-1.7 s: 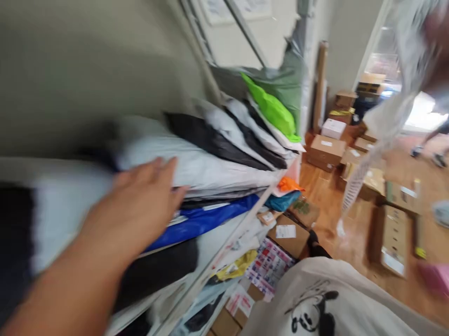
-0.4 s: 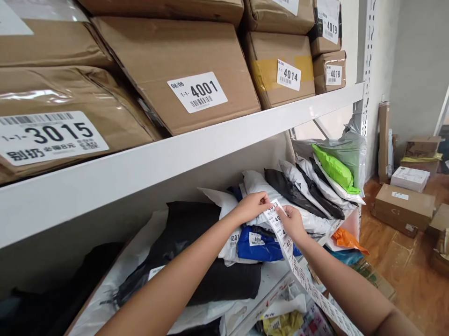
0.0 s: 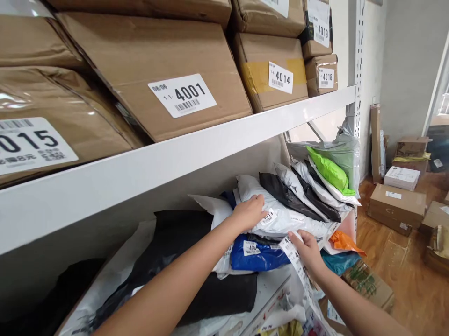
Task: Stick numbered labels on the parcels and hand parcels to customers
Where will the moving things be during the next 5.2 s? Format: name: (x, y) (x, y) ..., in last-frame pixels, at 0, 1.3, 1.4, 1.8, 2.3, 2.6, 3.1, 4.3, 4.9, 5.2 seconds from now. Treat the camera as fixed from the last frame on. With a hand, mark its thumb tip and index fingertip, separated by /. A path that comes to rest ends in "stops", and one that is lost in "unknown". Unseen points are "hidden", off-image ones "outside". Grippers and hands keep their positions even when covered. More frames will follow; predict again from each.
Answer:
strip of numbered labels: (296, 261) (297, 220) (298, 221) (299, 224) (303, 221) (312, 232) (304, 221) (307, 215) (318, 214) (315, 218)
label numbered 4015: hidden hidden hidden hidden hidden (303, 218) (296, 200) hidden hidden hidden
left hand: (267, 210)/(265, 204) (296, 195)/(290, 198) (299, 195)/(295, 197) (293, 202)/(289, 200) (291, 200)/(288, 202) (291, 199)/(284, 196) (291, 200)/(290, 202) (293, 192)/(293, 192) (308, 192)/(318, 188) (311, 196)/(307, 194)
right hand: (289, 228)/(299, 241) (291, 200)/(292, 209) (292, 200)/(292, 209) (294, 197)/(297, 207) (303, 201)/(305, 215) (309, 214)/(318, 227) (301, 198)/(297, 206) (303, 197)/(308, 211) (317, 197)/(314, 203) (312, 193)/(311, 202)

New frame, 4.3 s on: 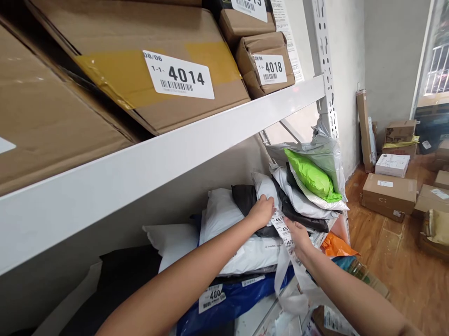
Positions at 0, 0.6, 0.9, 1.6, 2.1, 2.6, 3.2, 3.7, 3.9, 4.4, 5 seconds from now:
strip of numbered labels: (288, 239) (299, 238) (298, 238) (301, 242) (319, 248) (306, 232) (318, 237) (329, 219) (333, 216) (336, 212) (336, 213)
label numbered 4017: hidden hidden hidden (293, 223) (312, 223) (298, 209) (298, 208) (298, 207) hidden hidden hidden
thin white mailer bag: (316, 199) (316, 199) (316, 199) (316, 199) (316, 199) (316, 199) (316, 199) (310, 187) (309, 187) (310, 190) (307, 190)
left hand: (273, 209)/(273, 207) (289, 207)/(301, 200) (293, 210)/(289, 208) (292, 207)/(290, 208) (289, 209)/(298, 210) (298, 202)/(296, 204) (300, 204)/(300, 201) (290, 188)/(291, 192) (297, 204)/(293, 210) (303, 221)/(295, 229) (301, 227)/(296, 233)
right hand: (281, 218)/(290, 231) (296, 218)/(295, 222) (293, 210)/(294, 218) (294, 221)/(299, 230) (315, 226)/(311, 221) (301, 204)/(306, 215) (314, 218)/(322, 231) (333, 182)/(330, 185) (335, 181)/(330, 185) (338, 180)/(335, 186) (337, 182)/(335, 185)

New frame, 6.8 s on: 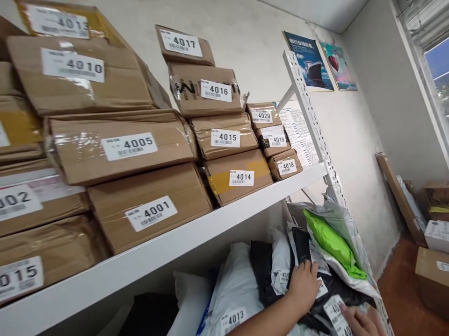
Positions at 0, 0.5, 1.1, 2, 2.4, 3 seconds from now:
strip of numbered labels: (340, 320) (351, 319) (368, 318) (344, 307) (373, 314) (343, 295)
label numbered 4019: (335, 307) (343, 296) (353, 282) (326, 269) (325, 267) hidden
thin white mailer bag: (340, 272) (340, 272) (331, 265) (344, 260) stops
left hand: (320, 282)/(317, 272) (323, 272)/(317, 253) (322, 276)/(324, 281) (325, 266)/(325, 264) (320, 249)/(318, 232) (326, 247)/(323, 251)

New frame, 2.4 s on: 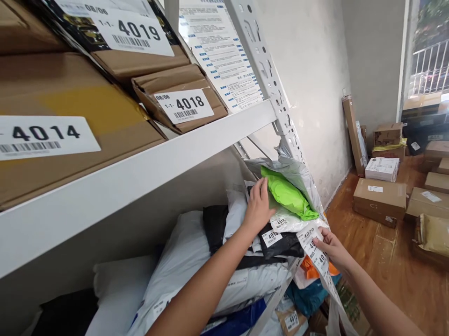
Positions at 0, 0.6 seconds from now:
strip of numbered labels: (316, 253) (294, 242)
left hand: (275, 207)/(274, 191) (281, 205)/(278, 208)
right hand: (311, 239)/(315, 242) (283, 211)/(285, 216)

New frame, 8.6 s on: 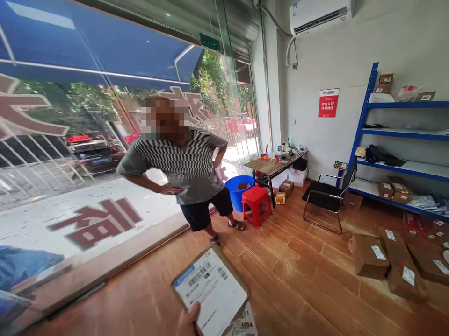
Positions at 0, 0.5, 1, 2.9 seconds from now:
strip of numbered labels: hidden hidden (274, 171) (276, 155)
small flat cardboard parcel with shipping label: hidden (262, 201) (270, 167) (269, 157)

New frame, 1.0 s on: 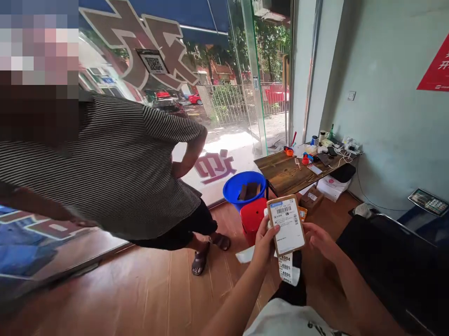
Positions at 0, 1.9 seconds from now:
strip of numbered labels: (288, 269) (310, 165)
small flat cardboard parcel with shipping label: (286, 225) (297, 160)
smartphone with lit screen: (315, 169) (310, 148)
left hand: (280, 226)/(276, 213) (306, 160)/(305, 166)
right hand: (310, 239)/(299, 228) (311, 168)/(308, 162)

